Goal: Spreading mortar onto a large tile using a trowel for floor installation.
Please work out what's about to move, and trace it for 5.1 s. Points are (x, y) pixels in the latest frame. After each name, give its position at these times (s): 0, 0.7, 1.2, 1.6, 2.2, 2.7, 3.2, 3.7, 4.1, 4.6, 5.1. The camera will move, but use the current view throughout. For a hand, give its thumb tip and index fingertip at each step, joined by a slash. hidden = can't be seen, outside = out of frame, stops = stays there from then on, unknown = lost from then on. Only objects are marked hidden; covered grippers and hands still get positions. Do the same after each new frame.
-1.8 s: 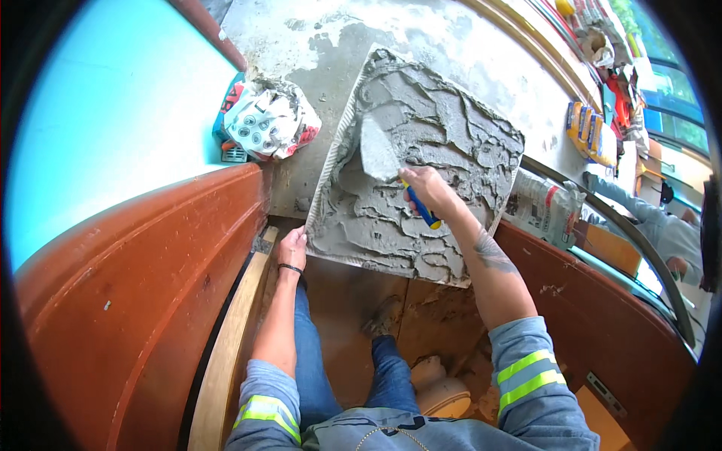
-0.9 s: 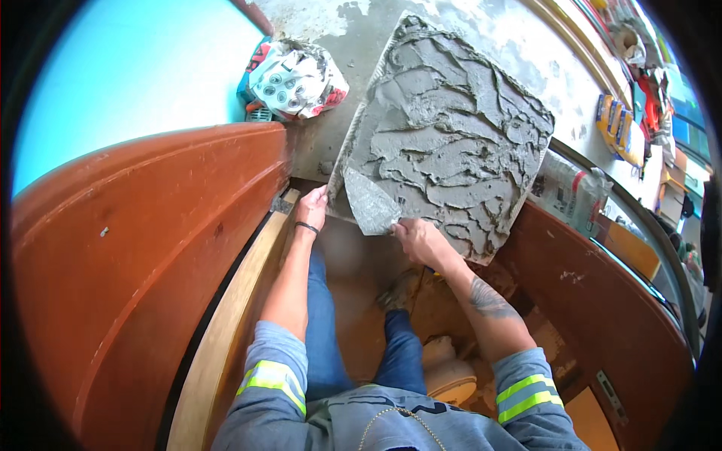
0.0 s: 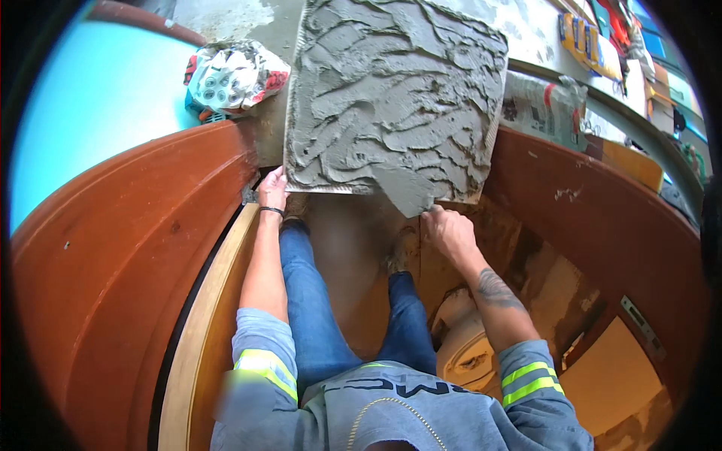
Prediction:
steel trowel with blue and yellow handle: (414, 198) (494, 202) (498, 236) (502, 239) (498, 235) (523, 230) (507, 244) (517, 199) (529, 191) (527, 188) (517, 161)
left hand: (282, 174)/(283, 165) (315, 167)/(315, 161) (328, 167)/(327, 162) (334, 166)/(333, 161) (335, 165)/(334, 161) (329, 168)/(328, 163) (330, 163)/(328, 159) (333, 161)/(332, 157) (330, 161)/(330, 159) (330, 158)/(328, 156) (324, 156)/(322, 153)
right hand: (423, 216)/(433, 218) (500, 218)/(503, 222) (510, 243)/(503, 249) (511, 247)/(503, 252) (506, 247)/(497, 250) (531, 236)/(524, 244) (520, 251)/(508, 257) (524, 208)/(512, 212) (531, 207)/(528, 213) (529, 201)/(526, 207) (521, 171)/(511, 177)

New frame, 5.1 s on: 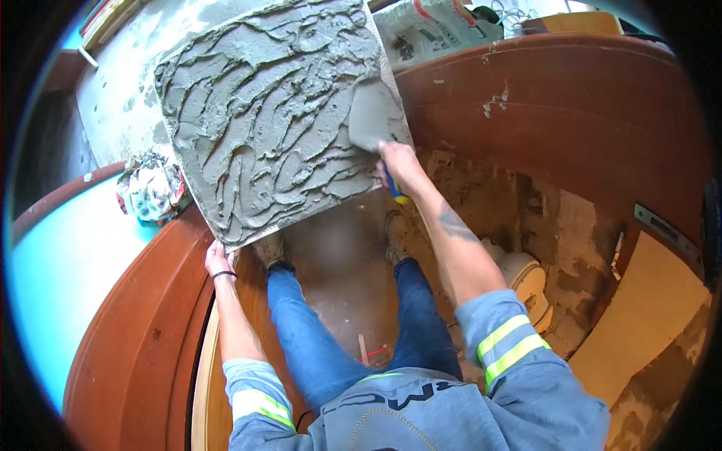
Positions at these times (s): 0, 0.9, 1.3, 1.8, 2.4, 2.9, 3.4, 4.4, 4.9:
steel trowel with blue and yellow handle: (373, 136) (367, 156) (317, 149) (357, 130) (339, 109) (238, 169) (238, 171) (256, 62) (191, 103)
left hand: (215, 239)/(216, 236) (207, 248)/(208, 244) (208, 243)/(209, 239) (202, 247)/(203, 244) (199, 248)/(201, 244) (194, 253)/(196, 248) (191, 260)/(193, 256) (191, 253)/(192, 249) (187, 259)/(188, 254)
right hand: (384, 145)/(379, 158) (386, 149)/(383, 166) (330, 150)/(329, 163) (370, 128)/(359, 141) (343, 104)/(347, 124) (248, 177)/(254, 185) (246, 165)/(267, 170) (266, 56)/(257, 71) (196, 91)/(209, 99)

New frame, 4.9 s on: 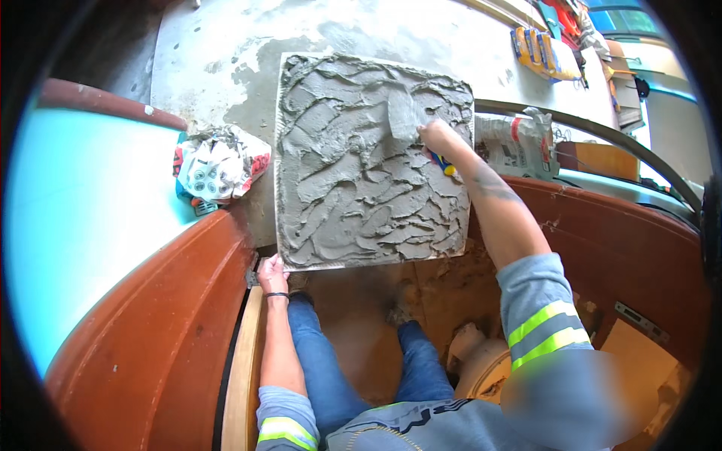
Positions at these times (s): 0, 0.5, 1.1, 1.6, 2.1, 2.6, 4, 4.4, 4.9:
steel trowel with blue and yellow handle: (407, 127) (356, 128) (356, 234) (385, 268) (466, 279) (481, 280) (496, 200) (477, 176) (495, 158)
left hand: (280, 254)/(281, 250) (273, 259)/(274, 254) (275, 271)/(277, 268) (283, 274)/(283, 268) (305, 270)/(303, 264) (325, 277)/(321, 264) (306, 267)/(301, 256) (299, 267)/(294, 256) (308, 262)/(303, 253)
right hand: (422, 123)/(426, 137) (369, 134)/(385, 143) (371, 238)/(381, 240) (400, 279)/(408, 279) (475, 291)/(481, 291) (492, 281)/(486, 291) (499, 201)/(495, 212) (492, 193)/(492, 195) (505, 160)/(497, 167)

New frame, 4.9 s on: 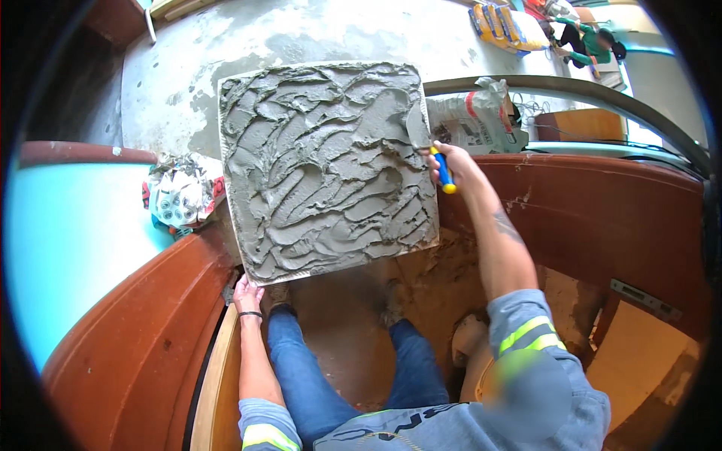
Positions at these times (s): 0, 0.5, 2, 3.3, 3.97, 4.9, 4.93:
steel trowel with blue and yellow handle: (422, 140) (392, 131) (328, 310) (391, 293) (487, 279) (472, 240) (472, 248)
left hand: (254, 278)/(251, 270) (247, 287)/(244, 277) (246, 299)/(244, 290) (275, 289)/(273, 280) (291, 291)/(285, 282) (270, 299)/(266, 287) (268, 300)/(264, 288)
right hand: (436, 138)/(426, 149) (410, 131)/(419, 137) (342, 319)/(354, 321) (405, 309)/(407, 306) (496, 296)/(491, 296) (478, 250)/(480, 261) (476, 255)/(475, 267)

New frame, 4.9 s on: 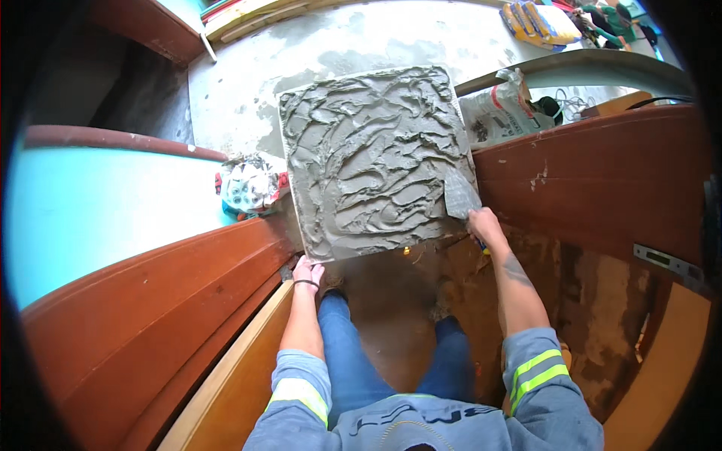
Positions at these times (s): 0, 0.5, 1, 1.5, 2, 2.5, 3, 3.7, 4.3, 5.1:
steel trowel with blue and yellow handle: (461, 202) (295, 139) (259, 113) (296, 90) (327, 89) (343, 125) (312, 140) (332, 148) (376, 139) (403, 152)
left hand: (302, 257)/(301, 251) (282, 257)/(282, 251) (277, 251)/(277, 244) (276, 241)/(278, 236) (275, 239)/(278, 233) (274, 234)/(277, 229) (279, 240)/(281, 234) (285, 241)/(287, 235) (284, 241)/(286, 235) (300, 240)/(302, 234)
right hand: (465, 208)/(468, 220) (315, 159)/(320, 161) (268, 116)/(275, 118) (316, 91)/(325, 94) (336, 90)/(345, 92) (356, 121)/(366, 126) (326, 136)/(334, 137) (351, 159)/(355, 162) (393, 139)/(390, 148) (428, 168)/(425, 162)

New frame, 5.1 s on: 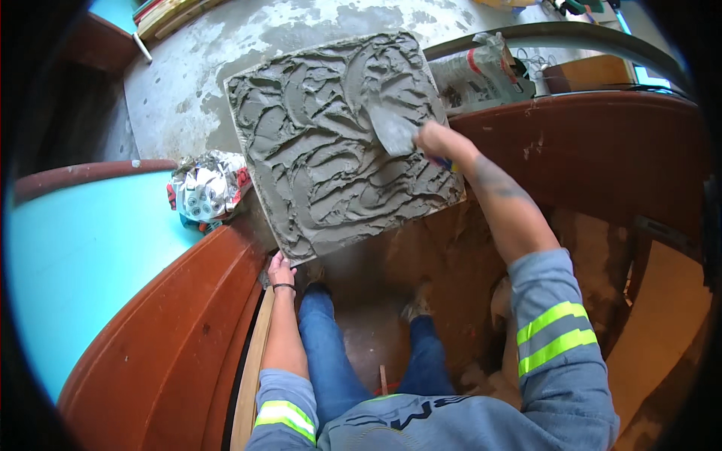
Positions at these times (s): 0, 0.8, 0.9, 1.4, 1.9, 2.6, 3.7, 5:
steel trowel with blue and yellow handle: (400, 135) (423, 162) (431, 175) (344, 233) (355, 235) (423, 197) (455, 219) (553, 303)
left hand: (285, 253)/(285, 245) (280, 264)/(277, 253) (285, 259)/(282, 249) (281, 266)/(275, 254) (281, 270)/(274, 256) (290, 268)/(280, 255) (307, 268)/(298, 257) (460, 411)/(446, 403)
right hand: (433, 152)/(428, 145) (439, 172)/(448, 179) (444, 180)/(451, 193) (366, 243)/(374, 246) (389, 252)/(391, 247) (451, 207)/(451, 203) (447, 216)/(438, 226) (546, 339)/(542, 334)

